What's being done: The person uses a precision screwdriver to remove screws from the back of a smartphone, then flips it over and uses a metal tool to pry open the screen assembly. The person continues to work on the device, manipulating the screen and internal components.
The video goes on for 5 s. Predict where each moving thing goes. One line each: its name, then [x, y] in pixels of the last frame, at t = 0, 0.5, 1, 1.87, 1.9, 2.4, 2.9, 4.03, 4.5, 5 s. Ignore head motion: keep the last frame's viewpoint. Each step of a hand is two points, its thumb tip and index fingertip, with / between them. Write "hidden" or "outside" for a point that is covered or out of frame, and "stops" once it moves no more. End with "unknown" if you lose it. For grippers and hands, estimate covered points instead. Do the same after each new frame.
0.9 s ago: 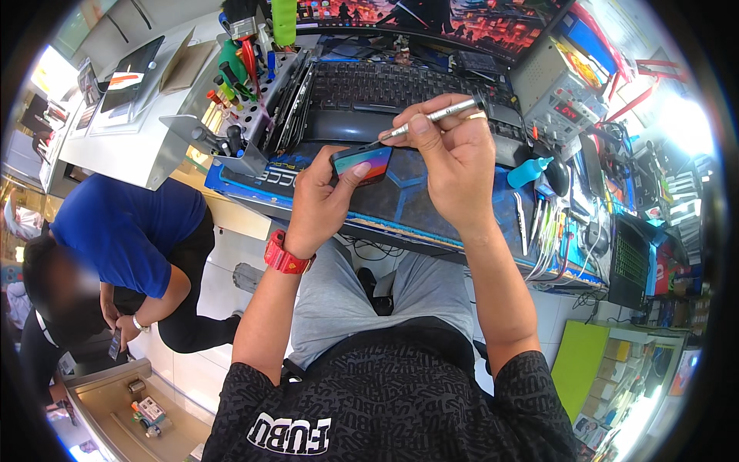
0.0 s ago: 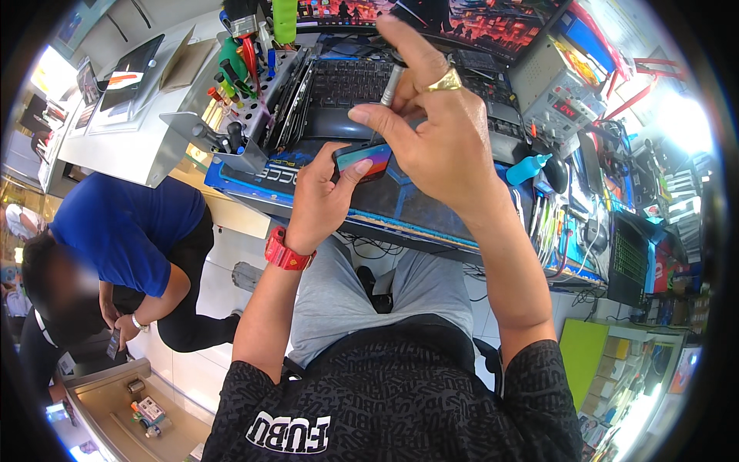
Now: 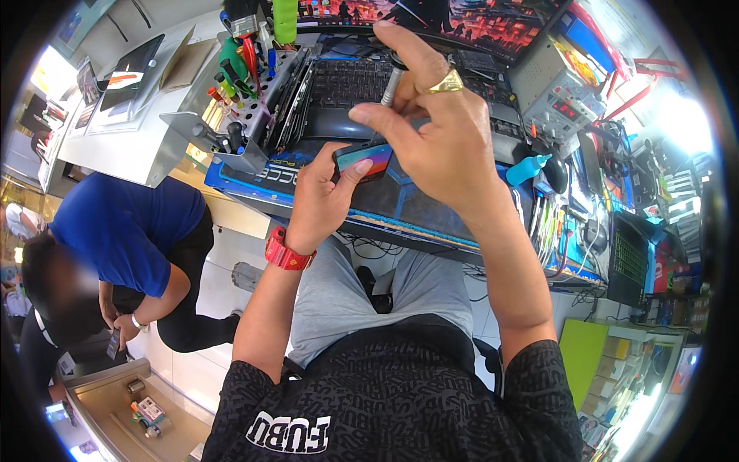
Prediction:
smartphone with colorful screen: [363, 163] [365, 161] [365, 161] [364, 160] [364, 161] [345, 153] [350, 183] [386, 171] [382, 162] [392, 165]
silver precision screwdriver: [389, 92] [390, 107] [384, 109] [386, 94] [386, 96] [443, 110] [543, 203] hidden hidden hidden
left hand: [368, 161]/[360, 152] [366, 161]/[359, 153] [368, 163]/[359, 151] [367, 162]/[359, 151] [366, 162]/[358, 151] [342, 147]/[336, 145] [322, 185]/[330, 176] [373, 192]/[346, 163] [358, 178]/[331, 148] [333, 285]/[319, 237]
right hand: [364, 109]/[380, 42] [380, 91]/[384, 36] [376, 84]/[370, 39] [380, 88]/[376, 34] [380, 88]/[376, 35] [425, 123]/[459, 62] [538, 206]/[552, 193] [415, 196]/[431, 178] [416, 193]/[428, 181] [587, 333]/[616, 304]

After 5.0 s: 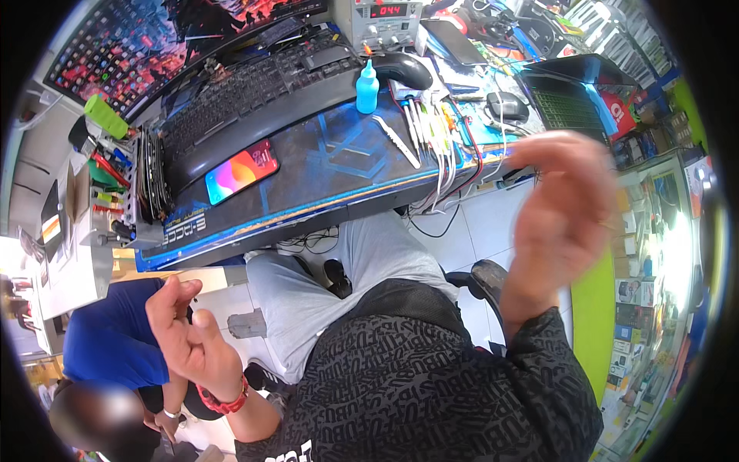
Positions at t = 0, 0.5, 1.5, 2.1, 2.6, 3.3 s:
left hand: [198, 302]/[171, 273] outside [282, 305]/[282, 297] [281, 307]/[282, 299] unknown
right hand: [481, 218]/[503, 155] [594, 343]/[632, 313] [466, 347]/[466, 343] [457, 344]/[456, 336] [457, 348]/[448, 330] [459, 348]/[435, 329]

